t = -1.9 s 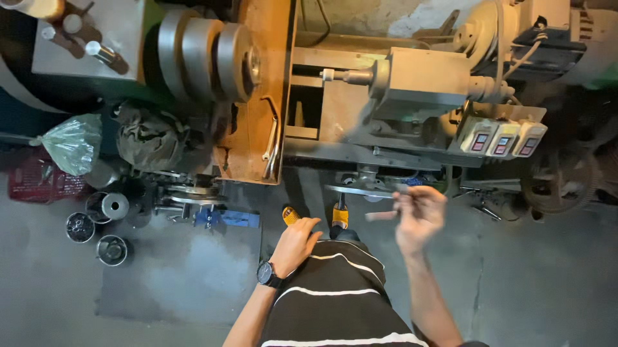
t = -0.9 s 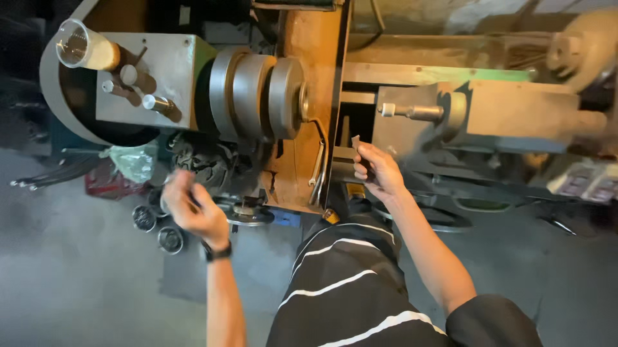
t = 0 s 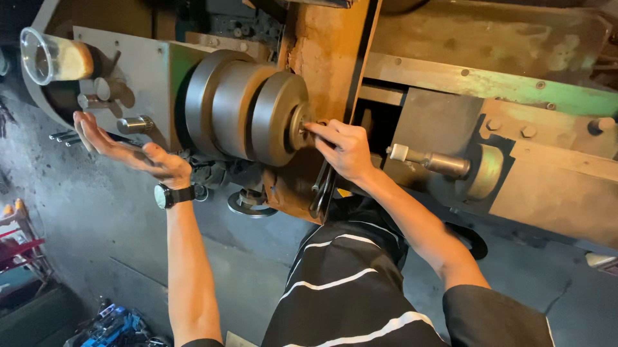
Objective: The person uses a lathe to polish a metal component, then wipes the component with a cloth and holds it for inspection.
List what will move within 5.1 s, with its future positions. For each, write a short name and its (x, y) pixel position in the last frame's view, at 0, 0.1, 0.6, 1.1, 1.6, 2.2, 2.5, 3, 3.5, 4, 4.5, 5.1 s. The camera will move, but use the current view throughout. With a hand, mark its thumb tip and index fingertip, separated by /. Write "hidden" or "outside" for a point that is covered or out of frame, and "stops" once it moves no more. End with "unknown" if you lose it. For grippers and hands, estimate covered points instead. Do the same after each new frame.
sandpaper strip: (307, 129) (305, 132) (309, 137) (321, 173) (329, 171) (333, 172) (335, 172) (339, 175) (338, 173) (342, 175) (347, 175) (348, 174)
left hand: (145, 148)/(82, 127) (144, 146)/(83, 123) (156, 137)/(92, 111) (154, 135)/(98, 107) (158, 136)/(101, 108) (158, 135)/(101, 107) (160, 133)/(104, 107) (157, 116)/(108, 102) (158, 117)/(109, 102) (160, 120)/(110, 102) (155, 123)/(110, 101) (152, 126)/(106, 104)
right hand: (318, 134)/(309, 125) (313, 137)/(305, 126) (317, 147)/(307, 133) (312, 152)/(293, 135) (312, 150)/(297, 132) (313, 149)/(298, 133) (314, 150)/(298, 130) (317, 151)/(300, 137) (314, 150)/(302, 131) (316, 152)/(300, 136) stops

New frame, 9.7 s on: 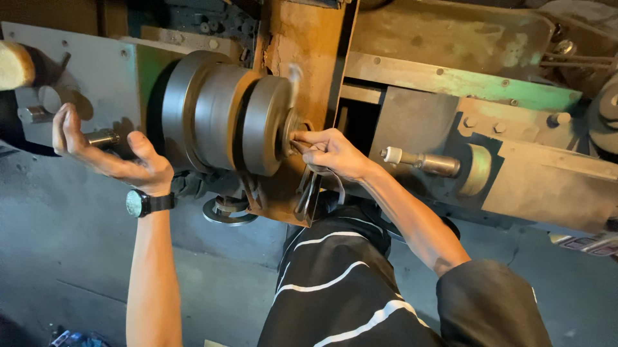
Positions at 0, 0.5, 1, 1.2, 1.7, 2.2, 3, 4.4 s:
sandpaper strip: (336, 181) (334, 182) (350, 191) (352, 191) (340, 182) (321, 178) (305, 178) (344, 156)
left hand: (131, 135)/(72, 111) (129, 128)/(73, 111) (123, 129)/(75, 114) (118, 125)/(71, 112) (119, 125)/(74, 112) (117, 123)/(74, 110) (112, 122)/(70, 107) (133, 124)/(92, 113)
right hand: (303, 158)/(284, 139) (300, 158)/(281, 142) (338, 161)/(326, 143) (334, 152)/(319, 147) (321, 143)/(317, 149) (313, 136)/(306, 134) (305, 157)/(287, 135) (318, 139)/(307, 139)

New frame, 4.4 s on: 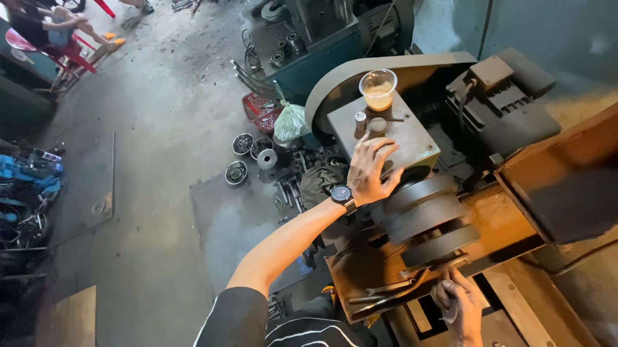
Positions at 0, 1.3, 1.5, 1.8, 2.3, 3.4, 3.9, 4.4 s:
sandpaper strip: (451, 308) (455, 311) (456, 311) (453, 308) (453, 307) outside outside hidden
left hand: (401, 167)/(396, 147) (400, 168)/(396, 149) (402, 168)/(397, 148) (402, 169)/(397, 147) (401, 168)/(397, 148) (415, 173)/(414, 153) (401, 163)/(396, 156) (407, 168)/(403, 154)
right hand: (444, 279)/(437, 270) (444, 283)/(444, 283) (447, 283)/(440, 275) (446, 282)/(436, 262) (447, 284)/(441, 262) outside outside outside

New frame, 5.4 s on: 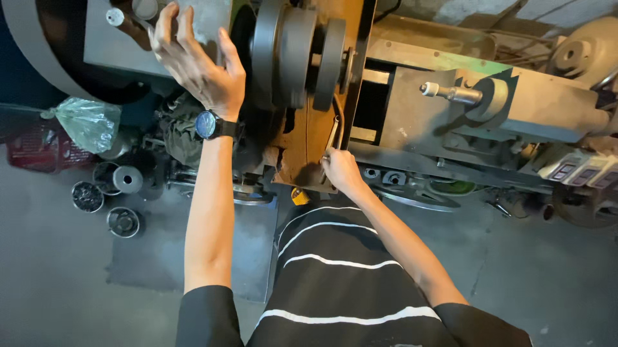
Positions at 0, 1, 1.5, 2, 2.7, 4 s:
steel spanner: (332, 140) (332, 155) (322, 131) (340, 153) (348, 150) (344, 116)
left hand: (215, 27)/(192, 11) (252, 248)/(250, 239) (257, 241)/(258, 233) (279, 170)/(284, 162) (285, 16)/outside (280, 33)/(257, 16)
right hand: (326, 160)/(327, 163) (335, 132)/(340, 125) (329, 138)/(335, 133) (338, 155)/(337, 152) (346, 154)/(341, 133) (337, 122)/(346, 100)

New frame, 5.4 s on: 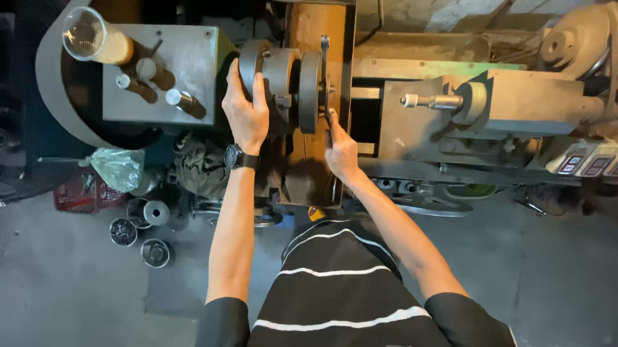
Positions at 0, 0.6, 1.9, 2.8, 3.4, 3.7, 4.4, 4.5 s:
metal connecting rod: (325, 72) (325, 72) (322, 86) (329, 128) (293, 265) (303, 325) outside outside
steel spanner: (328, 127) (334, 123) (330, 171) (330, 171) (330, 171) (330, 171) hidden hidden
dark olive cloth: (201, 168) (201, 168) (201, 168) (201, 168) (201, 168) (210, 174) outside outside
left hand: (257, 77)/(234, 61) (315, 96)/(304, 72) (326, 88)/(322, 75) (352, 171)/(341, 117) (310, 255)/(323, 262) (317, 304)/(333, 308) outside outside
right hand: (325, 134)/(334, 115) (335, 142)/(334, 111) (345, 89)/(349, 79) (358, 140)/(352, 141) (254, 194)/(247, 188) (225, 173)/(224, 166) outside outside

